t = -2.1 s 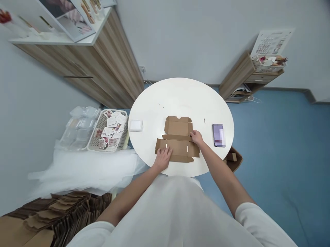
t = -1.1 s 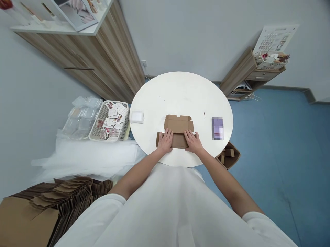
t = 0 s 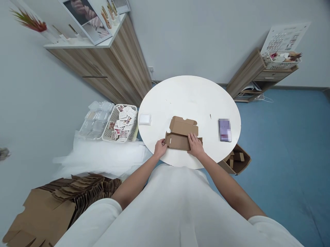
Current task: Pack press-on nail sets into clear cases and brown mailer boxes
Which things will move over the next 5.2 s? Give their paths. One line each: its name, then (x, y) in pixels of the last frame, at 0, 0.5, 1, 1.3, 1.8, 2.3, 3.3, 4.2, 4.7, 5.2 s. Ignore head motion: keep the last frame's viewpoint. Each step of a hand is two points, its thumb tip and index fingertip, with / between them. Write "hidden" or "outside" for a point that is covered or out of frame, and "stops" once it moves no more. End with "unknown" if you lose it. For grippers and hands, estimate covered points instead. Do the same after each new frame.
brown cardboard mailer box: (182, 135) (181, 135) (180, 137) (180, 138) (180, 135) (181, 134) (182, 137) (186, 137) (187, 135) (188, 130)
left hand: (166, 145)/(166, 140) (172, 146)/(168, 140) (169, 143)/(167, 143) (168, 144)/(167, 143) (173, 151)/(166, 135) (175, 152)/(173, 133) (177, 154)/(174, 134) (179, 155)/(175, 139) (174, 148)/(175, 143) (177, 145)/(175, 141)
right hand: (189, 152)/(188, 135) (186, 152)/(186, 135) (185, 157)/(185, 137) (184, 157)/(185, 138) (186, 153)/(186, 135) (189, 149)/(194, 134) (194, 144)/(196, 142) (195, 148)/(198, 148) (197, 148)/(198, 146) (199, 144)/(199, 141)

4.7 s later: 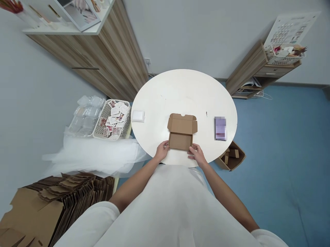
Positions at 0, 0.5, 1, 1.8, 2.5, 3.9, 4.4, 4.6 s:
brown cardboard mailer box: (181, 133) (182, 128) (180, 127) (180, 127) (180, 127) (180, 127) (178, 124) (179, 124)
white foam-wrapped nail case: (138, 116) (138, 116) (138, 116) (138, 116) (163, 130) (175, 135) stops
left hand: (168, 146)/(169, 141) (171, 143)/(169, 139) (153, 140)/(151, 137) (138, 120)/(136, 116) (159, 133)/(159, 130) (162, 124)/(163, 126) (163, 117)/(170, 119) (162, 117)/(170, 120)
right hand: (191, 147)/(192, 144) (193, 143)/(194, 139) (183, 145)/(185, 139) (142, 118)/(145, 118) (169, 134)/(171, 132) (197, 132)/(196, 132) (197, 122)/(190, 121) (200, 123)/(191, 122)

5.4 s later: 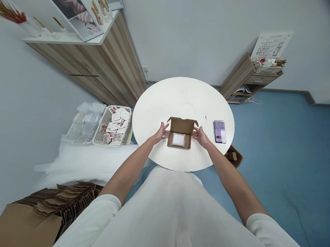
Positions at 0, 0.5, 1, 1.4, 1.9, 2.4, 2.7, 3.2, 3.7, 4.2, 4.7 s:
brown cardboard mailer box: (181, 132) (181, 138) (180, 141) (180, 142) (181, 142) (182, 140) (182, 140) (182, 141) (181, 142) (179, 145) (178, 146)
left hand: (161, 123)/(169, 125) (166, 130)/(171, 134) (170, 145)/(166, 143) (168, 150)/(168, 141) (170, 154)/(171, 140) (172, 140)/(171, 134) (172, 140)/(171, 132) (172, 137)/(173, 134) (169, 138)/(170, 134) (169, 144)/(169, 139) (169, 153)/(169, 144)
right hand: (201, 126)/(192, 127) (200, 135)/(192, 135) (191, 147)/(193, 147) (191, 153)/(193, 145) (189, 155)/(192, 143) (195, 139)/(192, 136) (195, 138)/(191, 140) (195, 140)/(192, 139) (194, 142)/(193, 140) (191, 146)/(191, 142) (185, 156)/(192, 145)

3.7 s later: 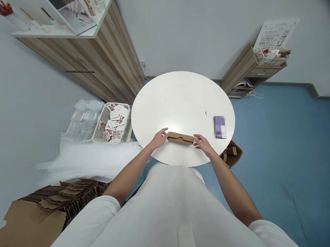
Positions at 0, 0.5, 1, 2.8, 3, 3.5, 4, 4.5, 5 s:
brown cardboard mailer box: (180, 139) (179, 141) (178, 142) hidden (267, 156) hidden hidden hidden hidden
left hand: (169, 134)/(169, 130) (169, 140)/(169, 136) (169, 149)/(169, 140) unknown
right hand: (194, 138)/(193, 136) (191, 142)/(191, 138) (185, 152)/(192, 141) (273, 178)/(277, 179) (256, 180)/(258, 177) (229, 156)/(225, 152) (168, 159)/(167, 157) (148, 148)/(147, 146) (123, 139)/(120, 136)

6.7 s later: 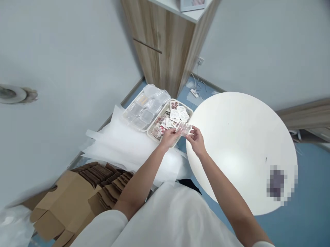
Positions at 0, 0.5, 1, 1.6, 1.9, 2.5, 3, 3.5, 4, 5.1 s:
press-on nail set card: (185, 129) (229, 173) (244, 190) (246, 189) (247, 180) (239, 182) (230, 179) (204, 158) (195, 148) (198, 139)
left hand: (182, 132)/(181, 134) (218, 172)/(216, 168) (236, 188)/(232, 186) (240, 180)/(237, 179) (237, 176)/(234, 172) (235, 178)/(233, 176) (223, 173)/(222, 166) (199, 163)/(201, 150) (190, 152)/(193, 143) (192, 150)/(194, 143)
right hand: (187, 136)/(191, 127) (237, 178)/(234, 169) (250, 196)/(245, 184) (253, 185)/(249, 182) (259, 185)/(254, 183) (245, 198)/(249, 184) (233, 188)/(235, 178) (205, 166)/(206, 157) (197, 156)/(197, 148) (193, 153)/(195, 145)

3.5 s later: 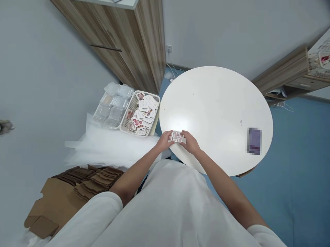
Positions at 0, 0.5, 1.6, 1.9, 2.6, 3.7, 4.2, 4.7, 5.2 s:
press-on nail set card: (177, 137) (171, 131) (171, 121) stops
left hand: (174, 142)/(174, 131) (167, 135)/(169, 127) (167, 133)/(169, 127) (167, 133)/(169, 126) (166, 133)/(168, 126) (152, 175)/(151, 164) (118, 152)/(112, 144) (107, 131)/(106, 134) (109, 127)/(110, 129)
right hand: (181, 143)/(180, 135) (174, 137)/(173, 130) (169, 136)/(171, 128) (169, 135)/(171, 128) (171, 136)/(173, 129) (168, 161)/(167, 161) (131, 150)/(131, 147) (117, 132)/(112, 128) (117, 134)/(109, 127)

